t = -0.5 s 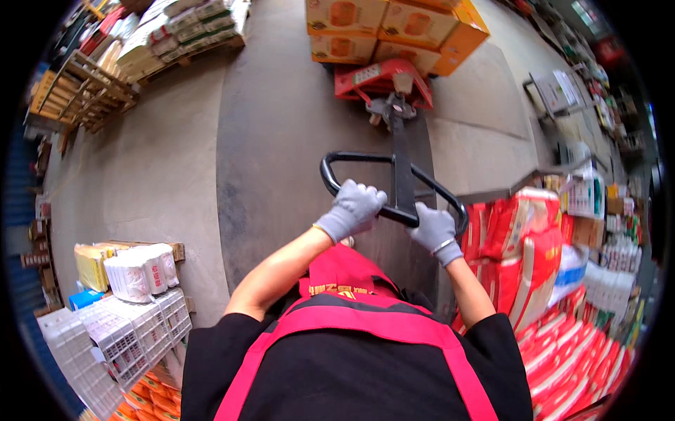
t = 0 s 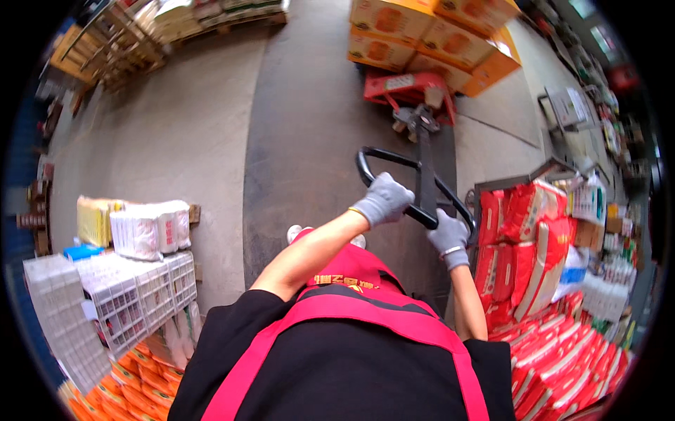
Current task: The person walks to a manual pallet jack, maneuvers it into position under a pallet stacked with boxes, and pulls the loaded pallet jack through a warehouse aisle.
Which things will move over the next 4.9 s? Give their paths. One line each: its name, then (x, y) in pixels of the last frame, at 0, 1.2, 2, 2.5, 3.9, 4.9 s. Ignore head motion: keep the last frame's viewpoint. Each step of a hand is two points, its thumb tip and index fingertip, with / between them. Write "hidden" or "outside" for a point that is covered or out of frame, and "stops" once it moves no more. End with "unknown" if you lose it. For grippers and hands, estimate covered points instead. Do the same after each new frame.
red manual pallet jack: (413, 97) (261, 47) (153, 12) (114, 31) (48, 88) (32, 123)
stack of orange cardboard boxes: (432, 38) outside outside outside hidden hidden
left hand: (401, 209)/(398, 205) (192, 131)/(190, 131) (110, 65)/(114, 62) (83, 79)/(86, 76) (52, 96)/(53, 94) (37, 125)/(38, 123)
right hand: (430, 226)/(437, 219) (187, 174)/(201, 177) (96, 99)/(99, 102) (75, 104)/(78, 107) (44, 113)/(46, 114) (33, 140)/(35, 140)

